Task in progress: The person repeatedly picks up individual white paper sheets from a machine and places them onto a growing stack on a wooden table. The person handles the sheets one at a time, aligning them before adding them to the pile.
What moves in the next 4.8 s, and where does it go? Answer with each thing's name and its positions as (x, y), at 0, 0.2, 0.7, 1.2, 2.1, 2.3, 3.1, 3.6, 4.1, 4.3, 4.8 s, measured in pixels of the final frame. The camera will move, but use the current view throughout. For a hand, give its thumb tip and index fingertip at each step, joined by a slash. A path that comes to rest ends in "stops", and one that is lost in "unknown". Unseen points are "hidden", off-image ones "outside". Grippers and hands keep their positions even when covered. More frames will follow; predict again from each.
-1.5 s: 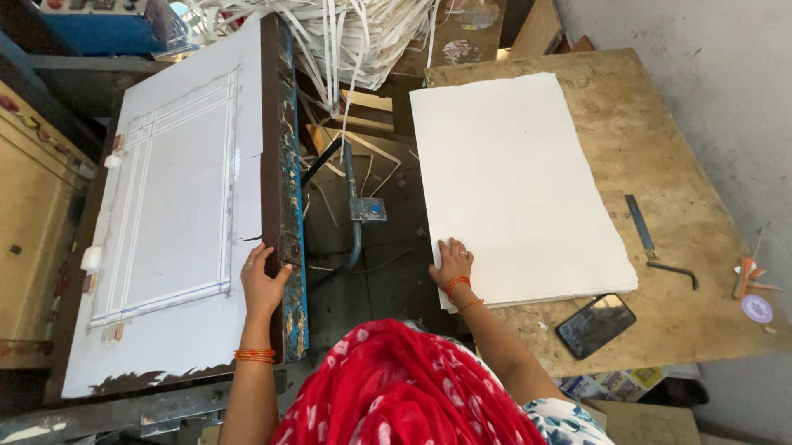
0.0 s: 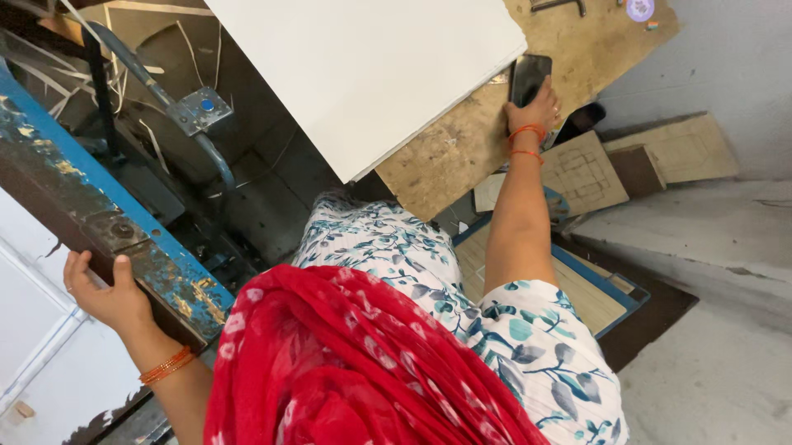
black smartphone: (530, 84) (541, 77) (553, 49) (555, 73) stops
left hand: (124, 264)/(90, 256) (124, 266)/(92, 257) (119, 269)/(87, 261) (119, 277)/(90, 267) (121, 256)/(87, 256) (93, 269)/(58, 270) (74, 284)/(46, 285) stops
right hand: (506, 104)/(551, 79) (518, 99)/(564, 87) (529, 68)/(576, 63) (486, 95)/(520, 75) (462, 78)/(462, 70) (419, 95)/(423, 86) (246, 170)/(239, 147) (255, 188)/(246, 157) (260, 195)/(248, 156) stops

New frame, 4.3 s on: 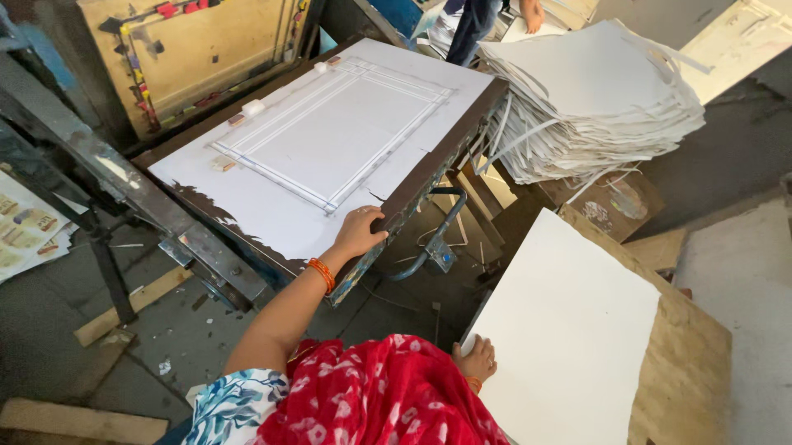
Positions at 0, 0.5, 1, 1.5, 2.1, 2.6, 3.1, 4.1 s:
right hand: (453, 337)/(481, 325) (454, 339)/(482, 328) (452, 341)/(479, 331) (458, 330)/(470, 329) (450, 340)/(461, 333) (450, 341)/(463, 336) stops

